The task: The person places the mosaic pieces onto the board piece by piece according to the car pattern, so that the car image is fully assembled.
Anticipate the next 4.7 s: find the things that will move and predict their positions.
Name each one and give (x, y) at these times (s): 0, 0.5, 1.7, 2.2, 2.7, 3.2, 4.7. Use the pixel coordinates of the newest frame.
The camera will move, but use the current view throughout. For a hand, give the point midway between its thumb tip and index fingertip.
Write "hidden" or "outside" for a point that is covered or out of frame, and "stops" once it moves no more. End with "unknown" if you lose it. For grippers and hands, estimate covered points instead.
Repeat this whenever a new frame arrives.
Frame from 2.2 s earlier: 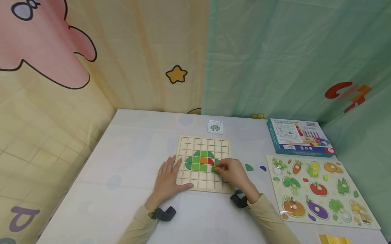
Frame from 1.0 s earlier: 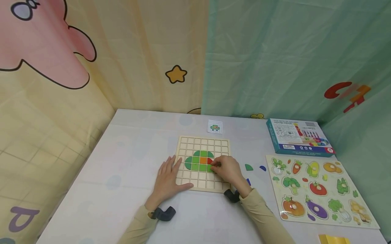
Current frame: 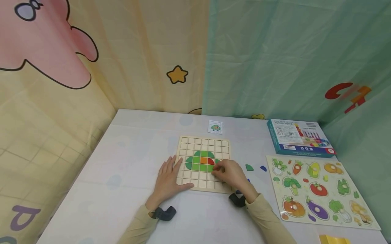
dark green quarter-circle tile: (249, 167) hidden (248, 166) (249, 166) (248, 167) (231, 167) (218, 168)
right hand: (212, 173) (237, 169) (247, 168) (249, 169) (246, 170) (231, 169) (220, 168)

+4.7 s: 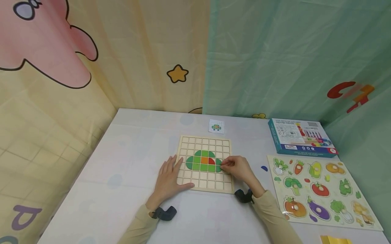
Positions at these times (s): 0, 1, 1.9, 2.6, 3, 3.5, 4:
blue semicircle tile: hidden hidden (250, 183) (251, 177) (251, 178) (252, 181) (237, 176)
right hand: (220, 167) (223, 169) (247, 180) (249, 179) (250, 180) (252, 182) (236, 178)

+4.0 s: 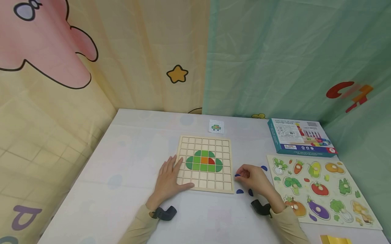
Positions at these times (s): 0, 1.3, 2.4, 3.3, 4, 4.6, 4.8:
blue semicircle tile: (237, 176) (193, 173) stops
right hand: (236, 178) (193, 176) (196, 176) (242, 179) (251, 192) stops

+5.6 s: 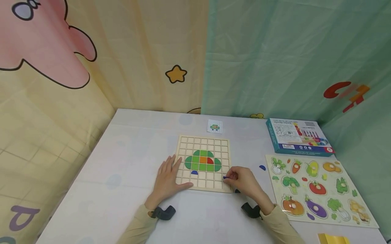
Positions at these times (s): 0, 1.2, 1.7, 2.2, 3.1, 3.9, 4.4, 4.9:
blue semicircle tile: (226, 178) (193, 175) stops
right hand: (225, 181) (193, 176) (192, 177) (210, 174) (237, 193) (240, 192) (242, 194) (238, 191)

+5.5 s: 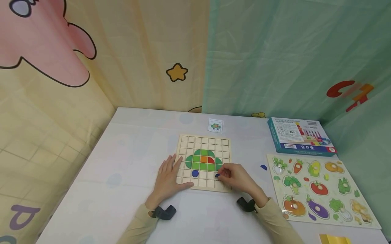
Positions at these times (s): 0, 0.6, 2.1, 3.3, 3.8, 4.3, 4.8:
blue semicircle tile: (264, 167) (264, 167) (264, 167) (262, 167) (258, 173) (257, 174) (255, 176)
right hand: (218, 178) (210, 176) (235, 173) (263, 171) (259, 174) (257, 177) (255, 178)

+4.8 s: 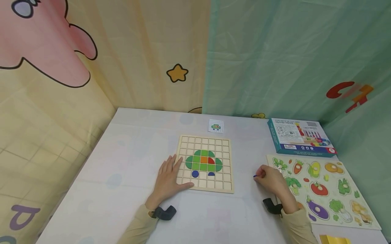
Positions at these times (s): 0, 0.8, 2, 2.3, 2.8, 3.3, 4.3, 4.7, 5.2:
blue semicircle tile: (255, 176) (238, 175) (210, 176) stops
right hand: (255, 179) (237, 178) (211, 180) (211, 179) (210, 179) (213, 179) (209, 178) stops

